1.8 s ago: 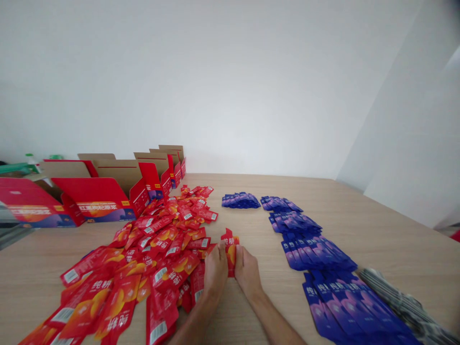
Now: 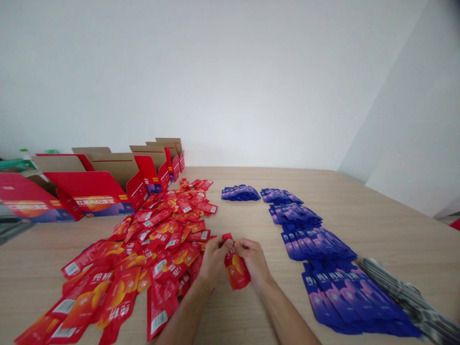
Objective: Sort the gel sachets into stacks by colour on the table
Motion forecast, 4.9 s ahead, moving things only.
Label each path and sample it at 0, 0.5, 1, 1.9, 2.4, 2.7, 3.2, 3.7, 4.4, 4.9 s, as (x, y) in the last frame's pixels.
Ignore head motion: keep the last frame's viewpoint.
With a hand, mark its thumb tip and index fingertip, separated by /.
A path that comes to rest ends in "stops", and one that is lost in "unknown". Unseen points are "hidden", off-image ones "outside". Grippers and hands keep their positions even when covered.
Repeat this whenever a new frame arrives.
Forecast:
red gel sachet: (235, 264) (232, 257) (242, 250) (248, 237) (252, 237) stops
red gel sachet: (207, 245) (207, 245) (207, 245) (217, 242) (222, 241) (227, 239) (225, 232) (229, 257) (233, 270) (234, 265)
left hand: (233, 240)/(232, 247) (231, 237)/(232, 242) (239, 263)/(245, 251) (215, 246)/(220, 241) (212, 234)/(215, 236) (207, 232)/(211, 236) (217, 237)/(219, 234) (224, 238)/(225, 237) (229, 241)/(228, 250) (229, 239)/(229, 249)
right hand: (235, 242)/(235, 253) (234, 241)/(234, 245) (249, 250)/(242, 242) (241, 252)/(241, 239) (230, 250)/(229, 237) (237, 240)/(234, 240) (247, 232)/(243, 231) unknown

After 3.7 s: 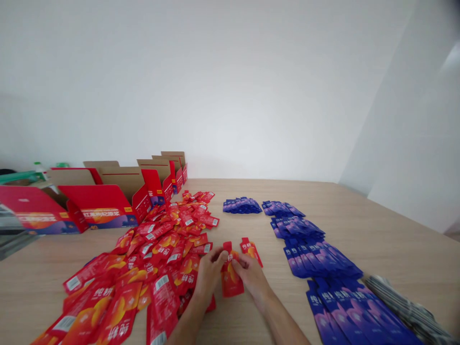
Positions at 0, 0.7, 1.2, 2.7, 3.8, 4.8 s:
red gel sachet: (231, 272) (235, 286) (237, 281) (238, 253) (245, 248) (247, 247)
red gel sachet: (201, 249) (201, 249) (201, 249) (201, 249) (201, 249) (232, 252)
left hand: (226, 252)/(226, 251) (230, 255)/(229, 265) (231, 253)/(230, 264) (234, 258)/(234, 254) (241, 265)/(248, 250) (226, 250)/(232, 248)

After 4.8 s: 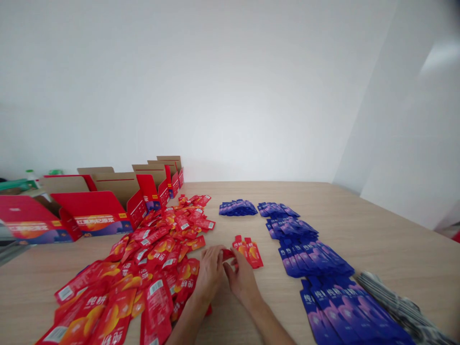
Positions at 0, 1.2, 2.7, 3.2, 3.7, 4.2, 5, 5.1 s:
red gel sachet: (226, 254) (229, 262) (227, 263) (228, 254) (230, 250) stops
left hand: (220, 252)/(226, 250) (223, 258)/(218, 250) (227, 261)/(223, 255) (224, 252)/(224, 248) (232, 261)/(234, 252) (235, 268)/(239, 256) (236, 270)/(239, 254) (234, 270)/(235, 251)

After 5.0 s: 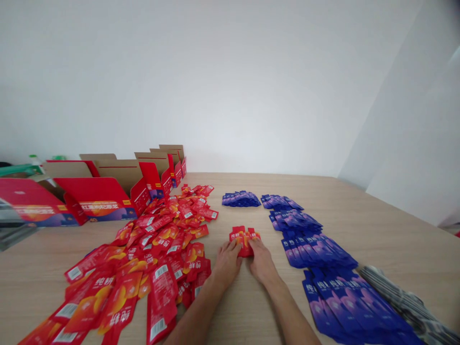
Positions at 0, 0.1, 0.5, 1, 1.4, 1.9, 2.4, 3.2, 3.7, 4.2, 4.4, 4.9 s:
red gel sachet: (193, 259) (193, 259) (190, 263) (217, 242) (235, 244) (228, 240) (218, 252) (219, 258) (231, 242) stops
left hand: (240, 259)/(242, 244) (238, 258)/(239, 240) (208, 255)/(209, 244) (213, 249)/(218, 240) (226, 244)/(233, 241) (219, 238)/(217, 227) (213, 234)/(213, 240) (216, 234)/(215, 239) (229, 246)/(222, 238) (227, 246)/(231, 241) (233, 250)/(234, 243) (234, 258)/(238, 245)
right hand: (256, 263)/(249, 240) (255, 262)/(248, 239) (237, 265)/(226, 250) (233, 257)/(226, 248) (246, 239)/(235, 243) (234, 246)/(235, 243) (224, 263)/(224, 262) (224, 266)/(224, 270) (234, 250)/(232, 254) (252, 263)/(247, 241) (248, 261)/(245, 242) (247, 260)/(246, 243)

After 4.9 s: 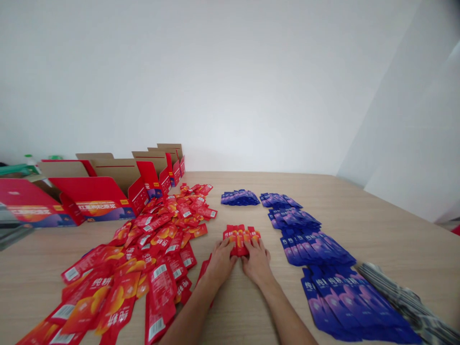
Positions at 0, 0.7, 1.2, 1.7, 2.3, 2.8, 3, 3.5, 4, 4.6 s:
red gel sachet: (205, 274) (209, 282) (213, 258) (225, 240) (220, 244) (221, 243) (223, 239) stops
left hand: (233, 257)/(237, 244) (210, 270)/(211, 259) (211, 246)/(208, 252) (231, 242)/(229, 238) (219, 234)/(220, 235) (220, 238)/(219, 239) (219, 244)/(215, 236) (218, 246)/(222, 243) (225, 258)/(230, 242) (230, 257)/(234, 242)
right hand: (246, 258)/(245, 241) (237, 262)/(227, 251) (225, 256)/(223, 248) (230, 253)/(224, 246) (226, 255)/(228, 265) (225, 254)/(226, 263) (229, 250)/(228, 249) (249, 255)/(250, 238) stops

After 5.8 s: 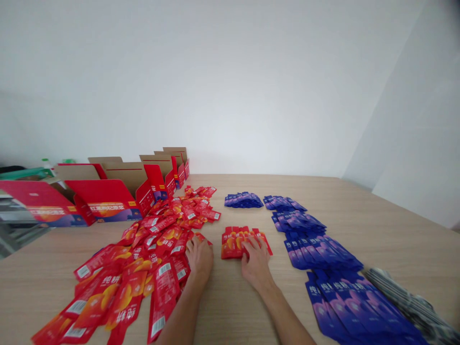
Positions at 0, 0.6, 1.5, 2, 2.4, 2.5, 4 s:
red gel sachet: (202, 239) (208, 231) (220, 253) (224, 241) (221, 242) (222, 243) (218, 240)
left hand: (209, 245)/(206, 244) (211, 235)/(215, 232) (217, 233)/(219, 237) (218, 249)/(217, 236) (213, 250)/(220, 245) (213, 250)/(220, 245) (177, 250)/(180, 246)
right hand: (247, 257)/(243, 243) (233, 250)/(230, 245) (227, 263)/(230, 266) (235, 251)/(235, 244) (251, 254)/(247, 241) (251, 254)/(248, 241) (214, 264)/(207, 255)

